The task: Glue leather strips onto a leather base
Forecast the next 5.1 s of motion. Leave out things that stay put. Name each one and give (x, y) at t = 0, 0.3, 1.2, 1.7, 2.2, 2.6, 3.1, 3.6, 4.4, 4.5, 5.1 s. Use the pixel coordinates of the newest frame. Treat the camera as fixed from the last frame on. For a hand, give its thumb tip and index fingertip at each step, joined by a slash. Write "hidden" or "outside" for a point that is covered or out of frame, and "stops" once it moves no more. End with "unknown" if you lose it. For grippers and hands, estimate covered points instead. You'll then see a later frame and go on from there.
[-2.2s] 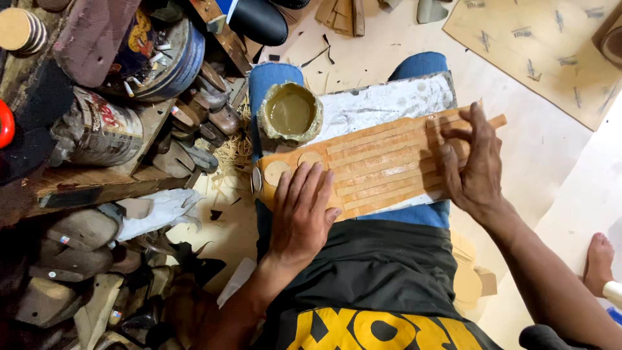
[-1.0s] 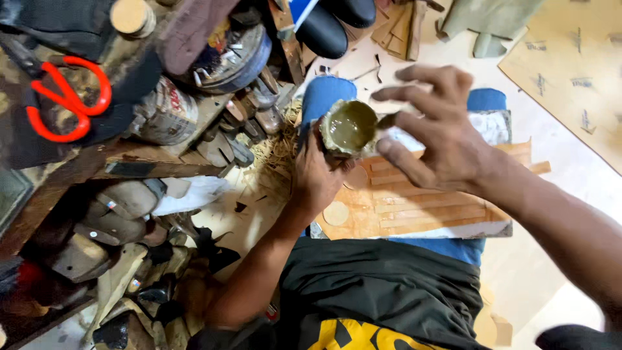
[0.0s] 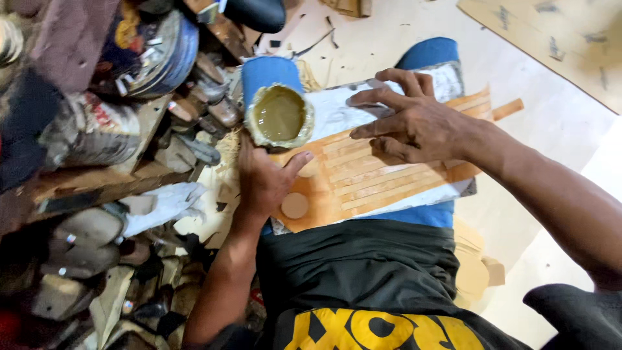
right hand: (376, 144)/(355, 135) (438, 129)/(415, 118) (333, 186)/(326, 144) (406, 151)/(417, 118) (377, 167)/(379, 148) (285, 170)/(273, 123) (313, 157)/(306, 125) (422, 161)/(429, 125) (329, 191)/(327, 152) (338, 179)/(340, 142) (324, 182)/(327, 143)

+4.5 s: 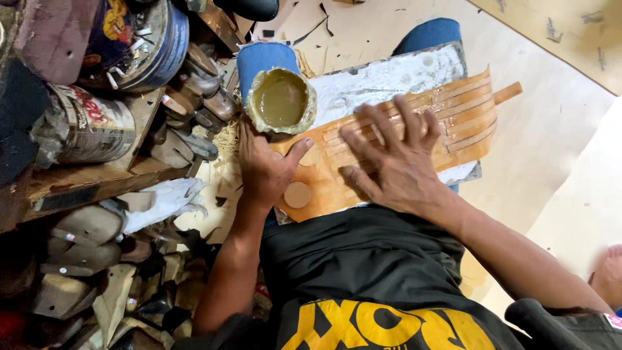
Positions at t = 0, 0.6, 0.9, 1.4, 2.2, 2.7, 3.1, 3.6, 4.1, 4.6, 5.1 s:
right hand: (340, 167)/(341, 129) (326, 171)/(328, 131) (367, 145)/(380, 107) (409, 143)/(422, 110) (281, 127)/(277, 88) (407, 125)/(404, 127) (439, 153)/(432, 121) (339, 192)/(345, 148) (344, 176)/(346, 137) (407, 150)/(432, 111) (345, 159)/(337, 108)

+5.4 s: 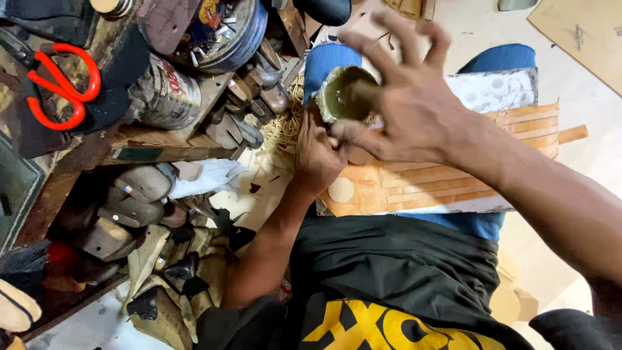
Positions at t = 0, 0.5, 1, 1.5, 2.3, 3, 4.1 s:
right hand: (336, 128)/(353, 104) (400, 142)/(406, 128) (404, 197)/(381, 182) (471, 192)/(452, 172) (416, 202)/(438, 158) (474, 179)/(495, 148) (356, 123)/(366, 86)

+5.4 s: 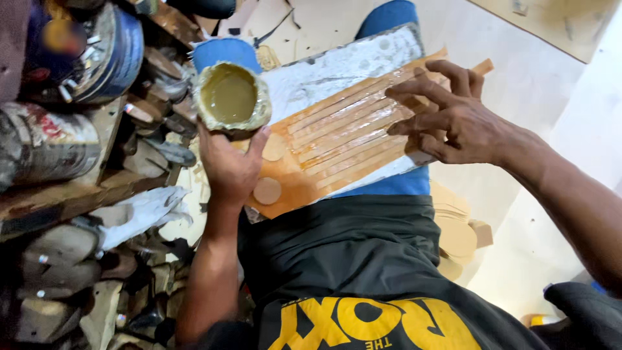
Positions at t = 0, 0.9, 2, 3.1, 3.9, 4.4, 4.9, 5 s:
glue-crusted cup: (231, 97) (235, 95) (233, 94) (238, 95) (244, 96) stops
right hand: (415, 138)/(392, 134) (317, 210)/(301, 168) (335, 201)/(327, 172) (322, 197)/(322, 155) (343, 196)/(326, 170) (333, 149)/(318, 96) (238, 132)/(214, 88) (250, 130)/(245, 98)

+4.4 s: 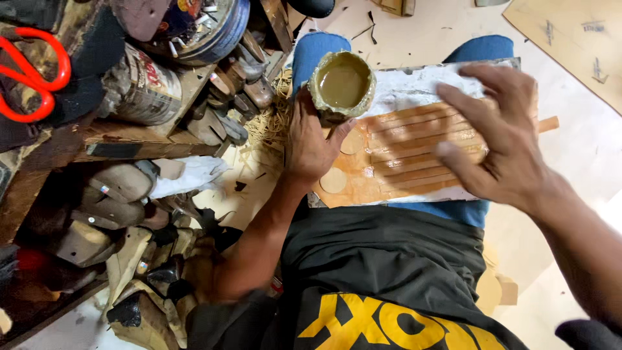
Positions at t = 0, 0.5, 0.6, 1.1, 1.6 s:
glue-crusted cup: (342, 86) (339, 85) (339, 87) (336, 87) (326, 85)
right hand: (435, 149)/(433, 97) (359, 109)/(348, 66) (365, 111)/(367, 82) (413, 194)/(385, 185) (482, 185)/(457, 170)

